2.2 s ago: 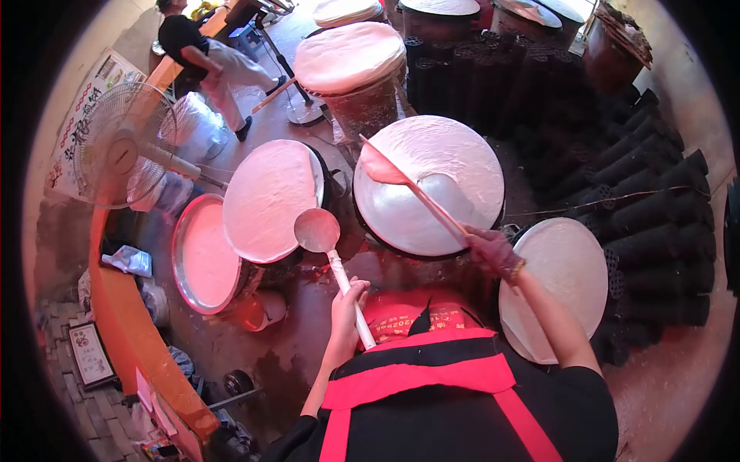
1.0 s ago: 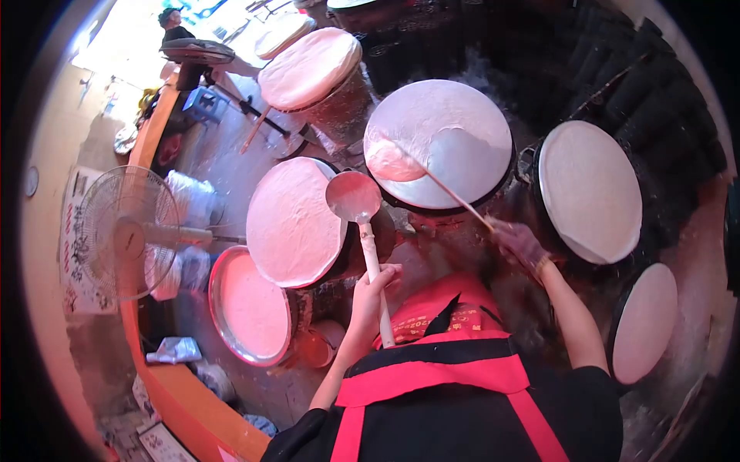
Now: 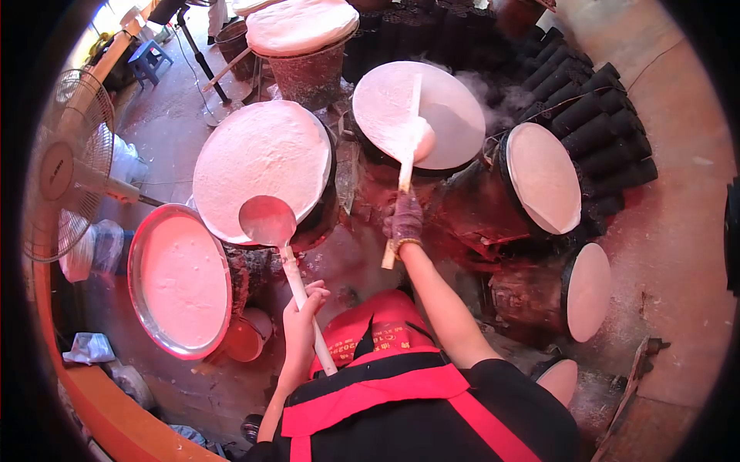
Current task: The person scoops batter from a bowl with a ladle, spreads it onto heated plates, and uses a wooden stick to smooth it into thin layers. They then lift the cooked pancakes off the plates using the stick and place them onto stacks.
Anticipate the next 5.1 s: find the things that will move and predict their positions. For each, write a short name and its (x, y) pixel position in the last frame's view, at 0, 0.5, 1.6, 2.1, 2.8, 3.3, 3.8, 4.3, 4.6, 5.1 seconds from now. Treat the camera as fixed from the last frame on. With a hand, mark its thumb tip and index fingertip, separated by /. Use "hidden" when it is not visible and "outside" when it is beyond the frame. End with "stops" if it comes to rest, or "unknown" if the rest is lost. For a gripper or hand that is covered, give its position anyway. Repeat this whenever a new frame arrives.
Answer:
metal ladle with pale handle: (289, 263) (327, 246) (414, 196) (411, 204) (420, 152) (390, 207) (262, 358) (191, 294) (179, 215) (211, 130)
long flat wooden stick: (407, 167) (422, 185) (470, 152) (459, 139) (434, 167) (432, 160) (230, 255) (288, 7) outside outside
thin round pancake: (260, 170) (260, 170) (260, 170) (260, 170) (260, 170) (260, 170) (260, 170) (243, 62) outside (300, 22)
left hand: (316, 293)/(324, 292) (354, 276)/(361, 278) (424, 213)/(427, 216) (418, 218)/(421, 221) (428, 143)/(427, 146) (393, 213)/(400, 216) (275, 359)/(278, 361) (197, 301)/(203, 296) (185, 225)/(191, 218) (222, 134)/(226, 134)
right hand: (404, 191)/(401, 189) (428, 200)/(420, 206) (464, 176)/(466, 165) (467, 160)/(464, 153) (449, 193)/(442, 191) (451, 197)/(451, 182) (270, 244)/(273, 228) (235, 9)/(247, 10) outside (353, 8)/(357, 19)

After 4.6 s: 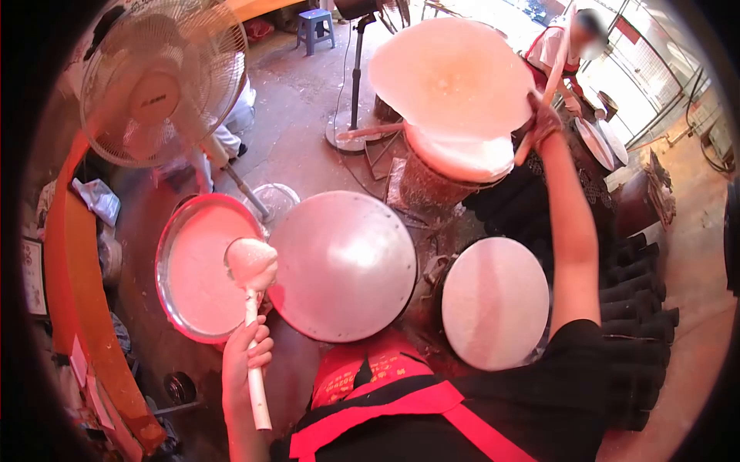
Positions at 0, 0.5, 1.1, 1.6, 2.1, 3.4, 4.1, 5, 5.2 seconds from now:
metal ladle with pale handle: (251, 310) (318, 288) (348, 234) (257, 292) (248, 345) (268, 386) (293, 412) (227, 396) (217, 415)
long flat wooden stick: (553, 83) (529, 154) (407, 282) (376, 317) (360, 311) (350, 297) (356, 284) (305, 335) (280, 275)
thin round pancake: (453, 79) (459, 131) stops
left hand: (252, 324)/(260, 319) (326, 310)/(329, 302) (332, 251)/(334, 247) (260, 300)/(264, 302) (260, 359)/(260, 364) (290, 387)/(289, 389) (302, 415)/(304, 414) (235, 404)/(236, 404) (224, 420)/(226, 419)
right hand: (529, 92)/(531, 103) (511, 158)/(507, 169) (409, 341)/(418, 326) (366, 338)/(379, 326) (362, 323)/(368, 310) (385, 318)/(376, 306) (385, 290)/(376, 286) (295, 372)/(298, 355) (267, 292)/(268, 292)

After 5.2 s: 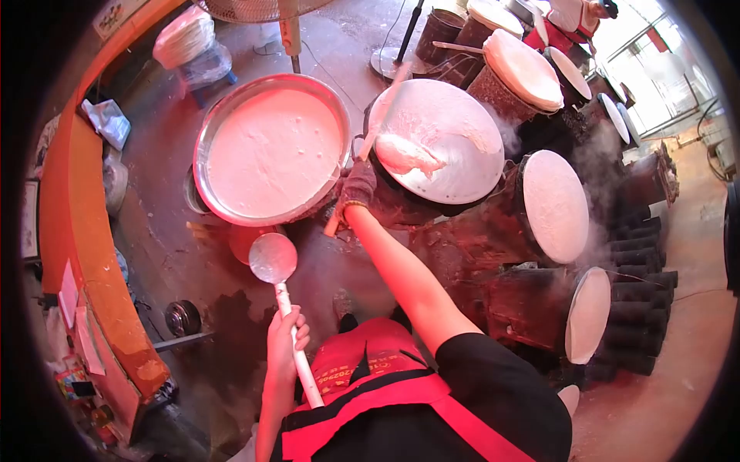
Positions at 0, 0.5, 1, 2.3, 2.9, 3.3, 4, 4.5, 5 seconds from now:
metal ladle with pale handle: (284, 303) (300, 299) (349, 285) hidden (420, 240) (421, 184) (380, 226) (421, 248) (599, 250)
long flat wooden stick: (368, 148) (441, 213) (475, 205) (476, 188) (490, 176) (495, 209) (450, 212) (572, 229) (615, 258)
left hand: (295, 309)/(297, 308) (312, 306)/(313, 304) (361, 289)/(359, 289) unknown
right hand: (348, 165)/(347, 167) (443, 213)/(431, 218) (473, 227)/(464, 233) (472, 209)/(476, 195) (491, 191)/(490, 186) (491, 235)/(492, 225) (466, 261)/(472, 244) (559, 273)/(561, 273) (611, 293)/(609, 299)

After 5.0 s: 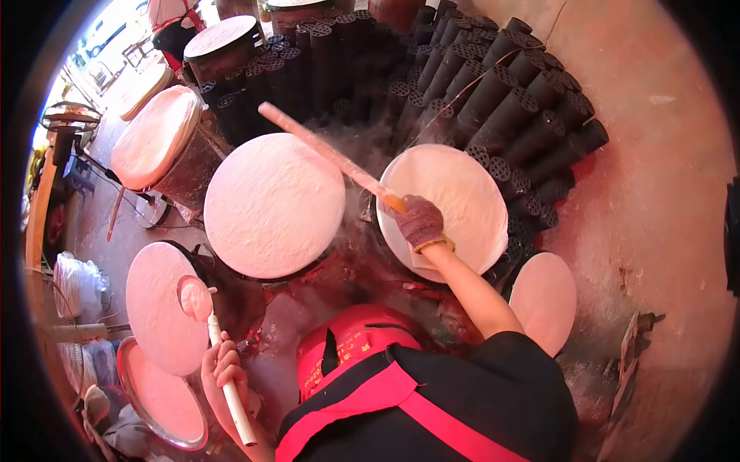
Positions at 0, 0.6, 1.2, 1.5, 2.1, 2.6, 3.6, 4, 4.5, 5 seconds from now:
metal ladle with pale handle: (215, 335) (164, 324) (121, 380) (137, 396) (168, 409) (159, 382) (116, 422) (190, 384) (385, 339) (439, 254)
long flat wooden stick: (350, 170) (229, 41) (191, 97) (192, 112) (154, 326) (155, 377) (109, 366) (315, 306) (446, 348) (444, 318)
thin round pancake: (445, 210) (274, 133) (155, 138) (152, 141) (145, 146) stops
left hand: (214, 348)/(219, 337) (169, 333)/(172, 324) (124, 385)/(124, 378) (139, 400)/(137, 390) (168, 407)/(163, 400) (157, 379)/(157, 380) (110, 417)/(117, 420) (191, 388)/(197, 392) (373, 344)/(385, 327) (438, 266)/(430, 261)
right hand: (394, 206)/(406, 208) (216, 78)/(220, 83) (181, 113)/(189, 123) (184, 121)/(190, 123) (168, 331)/(166, 325) (172, 376)/(159, 370) (163, 369)/(142, 359) (339, 348)/(337, 338) (436, 396)/(453, 377) (423, 347)/(436, 336)

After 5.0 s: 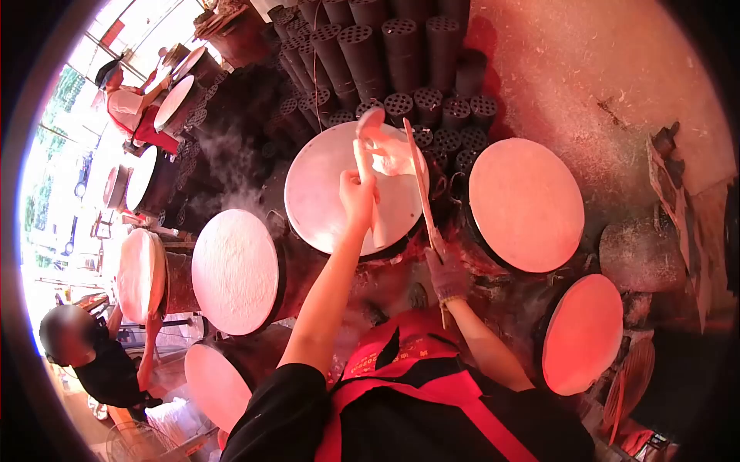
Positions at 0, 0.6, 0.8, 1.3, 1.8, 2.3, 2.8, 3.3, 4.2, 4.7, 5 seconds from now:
metal ladle with pale handle: (367, 167) (284, 231) (271, 279) (271, 297) (292, 302) (318, 315) (329, 323) (336, 325) (275, 338) (265, 373) (275, 370)
long flat wooden stick: (429, 219) (396, 213) (374, 186) (389, 203) (398, 185) (404, 185) (406, 174) (388, 178) (353, 246) (332, 248) (360, 261)
left hand: (374, 176)/(366, 178) (304, 253)/(297, 263) (294, 299)/(289, 304) (291, 311)/(296, 315) (313, 304)/(314, 307) (340, 311)/(344, 317) (352, 317)/(349, 308) (361, 324)/(358, 316) (293, 357)/(297, 349) (285, 389)/(281, 374) (294, 386)/(296, 376)
right hand: (429, 257)/(436, 240) (397, 237)/(399, 223) (365, 195)/(370, 186) (390, 223)/(397, 210) (404, 202)/(403, 196) (419, 192)/(413, 192) (410, 176)/(405, 176) (398, 180)/(396, 185) (364, 285)/(349, 283) (326, 267)/(327, 262) (358, 272)/(358, 267)

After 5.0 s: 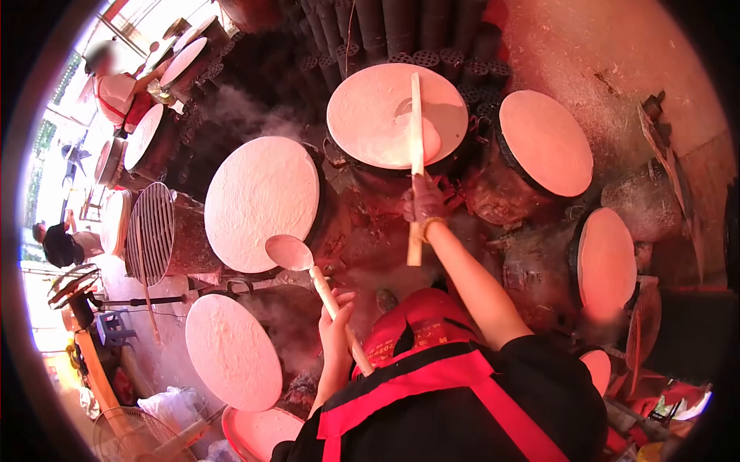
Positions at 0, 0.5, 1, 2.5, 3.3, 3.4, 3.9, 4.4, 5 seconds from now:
metal ladle with pale handle: (323, 289) (374, 250) (415, 222) (389, 152) (352, 229) (347, 235) (535, 256) (612, 251) (652, 262)
long flat wooden stick: (417, 165) (453, 155) (467, 117) (468, 154) (475, 164) (440, 195) (590, 252) (683, 276) (640, 377)
thin round pancake: (607, 263) (607, 263) (607, 263) (607, 263) (607, 263) (607, 263) (607, 263) (642, 266) (642, 332)
left hand: (348, 306)/(348, 295) (398, 266)/(400, 258) (440, 229)/(439, 228) (399, 158)/(399, 164) (359, 237)/(358, 245) (354, 242)/(352, 248) (526, 259)/(535, 267) (610, 257)/(608, 260) (651, 266)/(648, 270)
right hand: (417, 175)/(414, 174) (458, 168)/(451, 174) (486, 132)/(476, 129) (476, 186)/(476, 173) (476, 181)/(473, 179) (459, 216)/(461, 211) (590, 281)/(591, 284) (672, 292)/(668, 298) (641, 363)/(634, 366)

